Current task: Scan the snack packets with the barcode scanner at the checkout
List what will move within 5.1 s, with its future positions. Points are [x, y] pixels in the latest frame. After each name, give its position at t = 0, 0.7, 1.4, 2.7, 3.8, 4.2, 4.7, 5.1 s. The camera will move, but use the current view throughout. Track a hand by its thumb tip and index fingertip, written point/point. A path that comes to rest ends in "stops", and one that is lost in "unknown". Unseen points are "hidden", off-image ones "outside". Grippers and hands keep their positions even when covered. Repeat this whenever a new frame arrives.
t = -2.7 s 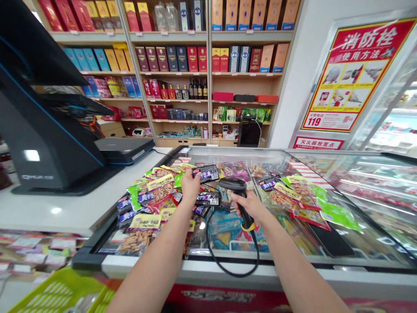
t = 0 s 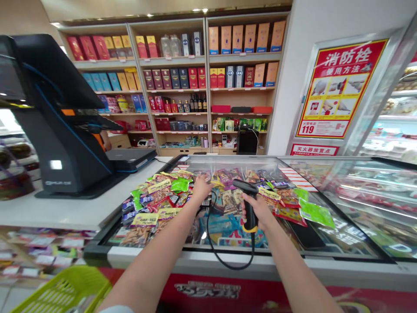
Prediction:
black and yellow barcode scanner: [248, 196] [231, 202] [226, 194] [235, 190] [311, 201] [287, 199] [251, 199] [232, 195]
black and purple snack packet: [205, 202] [199, 201] [198, 176] [208, 176] [286, 193] [279, 196] stops
black and purple snack packet: [195, 207] [195, 207] [195, 207] [195, 207] [195, 207] [195, 207] [202, 202] [200, 184]
left hand: [212, 184]/[207, 178] [196, 203]/[196, 196] [193, 175]/[193, 175] [202, 174]/[200, 175] [272, 187]/[268, 181] [233, 191]/[227, 188] [199, 210]/[194, 198] [197, 183]/[196, 181]
right hand: [240, 194]/[243, 199] [222, 200]/[227, 206] [218, 198]/[224, 201] [226, 191]/[232, 197] [298, 197]/[303, 202] [276, 198]/[280, 204] [242, 200]/[248, 204] [223, 195]/[230, 202]

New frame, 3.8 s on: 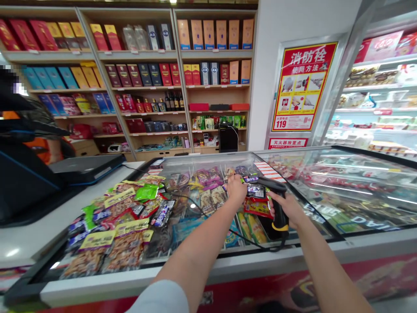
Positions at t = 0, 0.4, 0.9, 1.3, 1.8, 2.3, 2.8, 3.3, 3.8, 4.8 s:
black and yellow barcode scanner: [277, 196] [255, 197] [221, 201] [200, 200] [197, 200] [195, 201] [198, 200] [212, 197] [261, 193] [236, 198]
black and purple snack packet: [255, 190] [247, 196] stops
black and purple snack packet: [163, 213] [163, 213] [170, 211] [168, 192] [165, 187] [165, 188] [166, 188] [187, 184] [242, 177] [253, 185]
left hand: [246, 184]/[242, 179] [206, 193]/[201, 191] [170, 219]/[165, 207] [167, 190]/[166, 188] [159, 184]/[161, 185] [160, 185]/[162, 186] [161, 185]/[162, 185] [180, 181]/[183, 182] [233, 174]/[235, 174] [190, 187]/[187, 184]
right hand: [265, 193]/[270, 197] [245, 197]/[250, 201] [211, 204]/[219, 206] [189, 201]/[199, 207] [186, 203]/[194, 207] [185, 205]/[194, 210] [187, 203]/[196, 208] [201, 198]/[210, 202] [250, 191]/[256, 198] [226, 197]/[232, 203]

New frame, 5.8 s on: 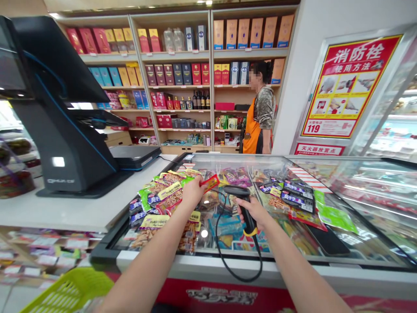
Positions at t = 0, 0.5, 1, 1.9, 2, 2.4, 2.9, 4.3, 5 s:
black and yellow barcode scanner: [242, 199] [243, 197] [243, 197] [242, 197] [243, 197] [244, 198] [280, 194] [288, 192] [244, 189]
small red snack packet: [210, 183] [213, 174] [213, 176] [215, 177] [215, 177] [215, 177] [247, 174] hidden [278, 180]
left hand: [204, 185]/[203, 186] [212, 180]/[210, 178] [210, 181]/[209, 179] [211, 181]/[211, 180] [212, 181]/[211, 179] [213, 182]/[211, 181] [242, 177]/[238, 176] [235, 177]/[232, 175] [190, 189]/[190, 185]
right hand: [233, 199]/[238, 205] [234, 197]/[240, 204] [234, 199]/[240, 206] [233, 199]/[240, 207] [233, 199]/[240, 208] [233, 198]/[240, 204] [269, 192]/[275, 199] [278, 190]/[282, 194] [236, 190]/[241, 193]

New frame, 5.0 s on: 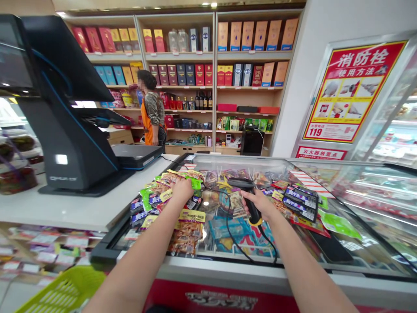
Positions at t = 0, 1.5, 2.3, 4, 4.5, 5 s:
black and yellow barcode scanner: [246, 192] [253, 192] [251, 192] [248, 194] [292, 194] [324, 197]
small green snack packet: [194, 183] [217, 187] [221, 181] [221, 180] [255, 181] [280, 182]
left hand: [191, 190]/[191, 186] [213, 173]/[224, 181] [216, 180]/[215, 183] [217, 177]/[216, 180] [252, 181]/[251, 178] [279, 180]/[278, 178]
right hand: [238, 193]/[243, 196] [245, 192]/[247, 194] [243, 194]/[247, 197] [240, 196]/[244, 199] [282, 191]/[286, 198] [313, 192]/[313, 197]

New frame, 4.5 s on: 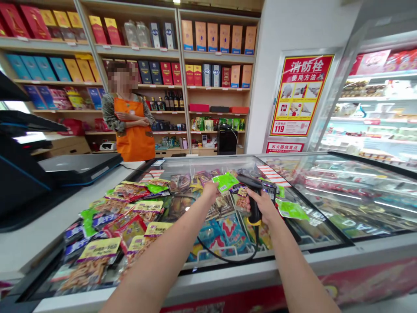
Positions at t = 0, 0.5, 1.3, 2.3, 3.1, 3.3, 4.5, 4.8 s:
black and yellow barcode scanner: [252, 191] [278, 190] [240, 193] [202, 198] [202, 200] [202, 199] [264, 190] [261, 192]
small green snack packet: [225, 182] [252, 179] [249, 181] stops
clear snack packet with yellow header: [154, 237] [154, 237] [160, 245] [169, 185] [169, 185] [169, 184] [240, 182] [242, 186]
left hand: [221, 183]/[220, 180] [246, 178]/[245, 176] [162, 240]/[151, 233] [168, 186]/[166, 185] [168, 186]/[168, 184] [167, 186]/[167, 184] [242, 184]/[237, 180] [241, 188]/[233, 183]
right hand: [243, 190]/[248, 196] [269, 187]/[271, 191] [231, 193]/[236, 199] [193, 201]/[199, 204] [193, 204]/[201, 211] [192, 203]/[201, 210] [254, 188]/[260, 196] [251, 192]/[256, 197]

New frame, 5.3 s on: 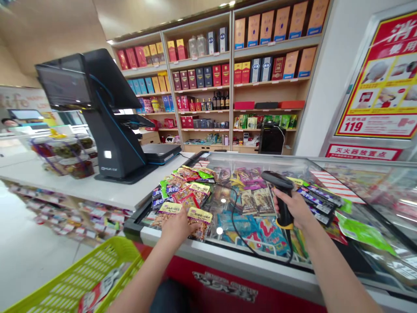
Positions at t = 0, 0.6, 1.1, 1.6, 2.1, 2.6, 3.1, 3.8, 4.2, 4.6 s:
black and yellow barcode scanner: [281, 191] [258, 183] [246, 190] [247, 190] [246, 191] [246, 191] [289, 189] [342, 201] [288, 197] [254, 186]
clear snack packet with yellow header: [197, 224] [207, 179] [213, 169] [214, 170] [214, 170] [215, 171] [249, 175] [301, 182] [289, 183] [289, 183]
left hand: [195, 223]/[186, 216] [208, 181]/[206, 180] [212, 173]/[213, 173] stops
right hand: [270, 190]/[275, 197] [250, 181]/[254, 185] [238, 191]/[243, 196] [237, 191]/[244, 197] [238, 194]/[245, 202] [238, 192]/[243, 197] [277, 186]/[283, 192] [326, 195]/[329, 201] [278, 196]/[283, 201] [243, 186]/[251, 190]

